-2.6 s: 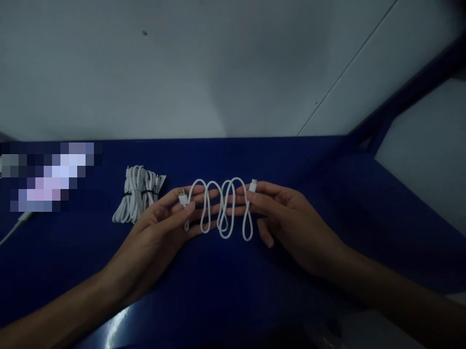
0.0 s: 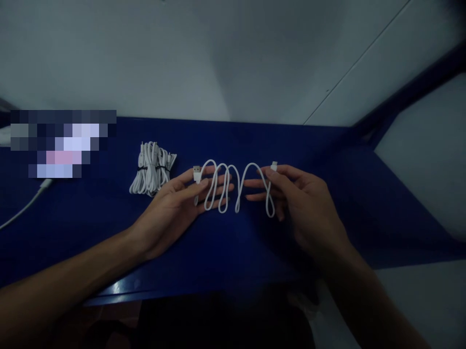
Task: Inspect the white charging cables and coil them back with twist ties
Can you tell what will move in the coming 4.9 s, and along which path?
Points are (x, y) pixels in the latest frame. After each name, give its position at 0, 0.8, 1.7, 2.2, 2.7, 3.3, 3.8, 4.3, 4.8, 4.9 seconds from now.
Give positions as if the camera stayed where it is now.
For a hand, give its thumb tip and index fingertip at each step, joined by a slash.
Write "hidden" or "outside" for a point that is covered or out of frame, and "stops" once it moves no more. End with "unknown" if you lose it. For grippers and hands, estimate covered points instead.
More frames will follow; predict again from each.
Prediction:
white charging cable: (232, 187) (230, 189) (239, 193) (239, 190) (239, 189) (234, 192) (224, 192) (219, 192) stops
left hand: (212, 180)/(220, 171) (212, 179)/(221, 171) (209, 176)/(224, 172) (211, 182)/(223, 173) (208, 181)/(218, 173) (214, 184)/(220, 174) (214, 180)/(233, 171) (209, 174)/(236, 169) (212, 181)/(238, 176) (215, 183)/(238, 189)
right hand: (261, 165)/(257, 176) (257, 180)/(257, 190) (261, 172)/(260, 184) (264, 169)/(264, 181) (266, 167)/(266, 179) (258, 172)/(255, 185) (235, 182)/(236, 182) (229, 181)/(231, 186) (226, 182)/(233, 178) (223, 184)/(233, 178)

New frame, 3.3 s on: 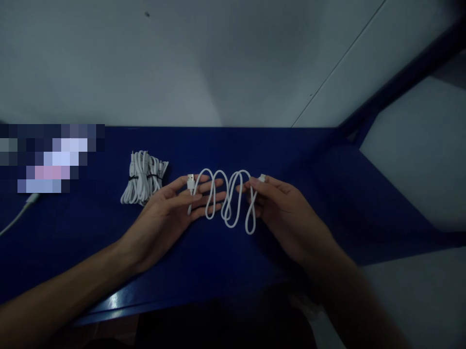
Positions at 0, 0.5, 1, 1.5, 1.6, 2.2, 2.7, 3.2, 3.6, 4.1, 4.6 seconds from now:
white charging cable: (226, 198) (216, 198) (211, 199) (211, 200) (210, 200) (207, 228) (216, 213) (216, 206) (208, 204) (211, 211) (209, 210)
left hand: (206, 191)/(212, 180) (206, 186)/(224, 177) (201, 182)/(227, 175) (203, 188)/(229, 182) (206, 190)/(229, 194) (216, 205)/(204, 257) (219, 204)/(196, 241) (208, 191)/(212, 230) (205, 192)/(209, 220) (215, 197)/(210, 227) (213, 194)/(222, 231)
right hand: (248, 177)/(246, 189) (226, 188)/(227, 188) (220, 188)/(223, 192) (217, 188)/(224, 184) (215, 190)/(224, 184) (214, 196)/(229, 225) unknown

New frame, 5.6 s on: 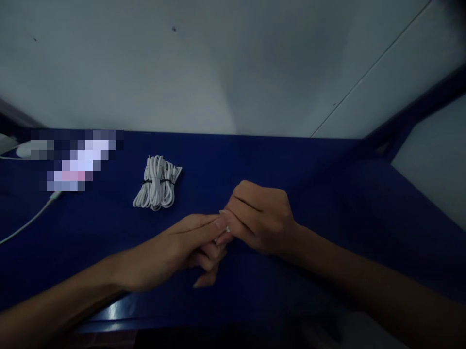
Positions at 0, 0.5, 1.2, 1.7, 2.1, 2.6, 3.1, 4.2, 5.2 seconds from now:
white charging cable: (227, 229) (225, 221) (229, 219) (235, 201) (232, 208) (223, 212) (233, 207) (226, 209) (229, 222)
left hand: (234, 218)/(218, 251) (232, 212)/(222, 246) (229, 215)/(231, 241) (233, 212)/(236, 240) (239, 222)/(241, 244) (219, 200)/(236, 235) (225, 209)/(228, 236) (224, 205)/(229, 232) (227, 209)/(240, 243)
right hand: (223, 207)/(232, 221) (224, 197)/(236, 219) (221, 201)/(234, 219) (216, 204)/(227, 202) (219, 214)/(219, 196) (220, 209)/(222, 201) (221, 213)/(222, 206) (233, 188)/(220, 199) (226, 196)/(247, 222)

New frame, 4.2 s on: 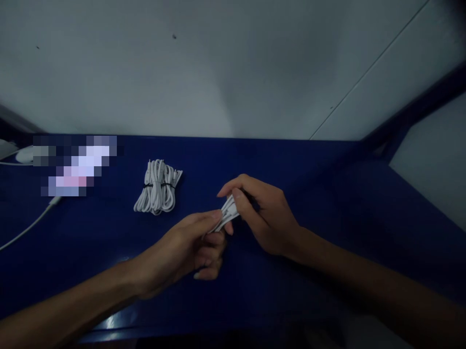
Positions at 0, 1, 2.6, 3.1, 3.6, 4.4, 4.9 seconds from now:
white charging cable: (228, 212) (232, 226) (238, 219) (239, 219) (243, 219) (234, 230) (228, 225)
left hand: (226, 208)/(232, 235) (229, 213)/(243, 247) (235, 221)/(221, 250) (235, 222)/(220, 251) (233, 228)/(224, 257) (240, 224)/(221, 251) (239, 219)/(241, 247)
right hand: (235, 192)/(222, 202) (228, 200)/(249, 225) unknown

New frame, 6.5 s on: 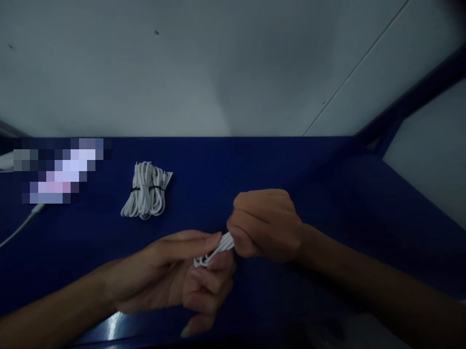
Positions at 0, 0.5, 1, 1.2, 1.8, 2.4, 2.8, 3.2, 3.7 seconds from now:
white charging cable: (224, 243) (224, 237) (202, 189) (199, 186) (201, 186) (206, 192) (204, 195) (203, 197) (228, 250)
black twist tie: hidden hidden (224, 185) (227, 189) (198, 198) (200, 199) (200, 205) (198, 209) (210, 246)
left hand: (227, 236)/(211, 272) (225, 232)/(202, 265) (200, 197)/(191, 230) (198, 195)/(190, 223) (200, 197)/(192, 229) (194, 204)/(189, 239) (198, 194)/(179, 234) (199, 196)/(176, 234) (216, 239)/(179, 281)
right hand: (229, 231)/(231, 237) (221, 220)/(232, 232) (231, 187)/(232, 185) (233, 189)/(234, 192) (214, 203)/(215, 206) (212, 208)/(212, 210) (211, 212)/(207, 214) (202, 225)/(215, 205) (219, 248)/(225, 213)

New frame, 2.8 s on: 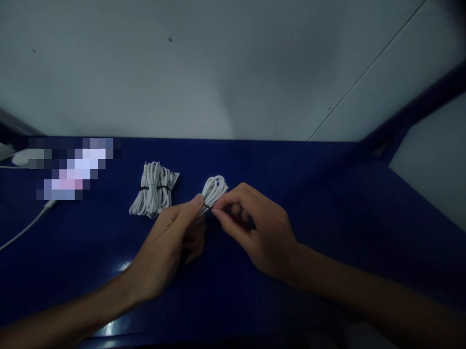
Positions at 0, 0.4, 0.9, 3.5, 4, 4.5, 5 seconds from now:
white charging cable: (212, 196) (211, 198) (236, 250) hidden (228, 282) (231, 281) (234, 287)
black twist tie: (208, 206) (206, 209) (219, 245) (187, 286) (206, 275) (208, 274) (211, 280)
left hand: (207, 195)/(187, 233) (208, 197)/(184, 233) (225, 239)/(188, 278) unknown
right hand: (218, 213)/(215, 215) (210, 225)/(222, 206) (228, 247)/(233, 214) (212, 280)/(242, 250) (207, 254)/(214, 230) (205, 255)/(214, 251) (208, 261)/(216, 262)

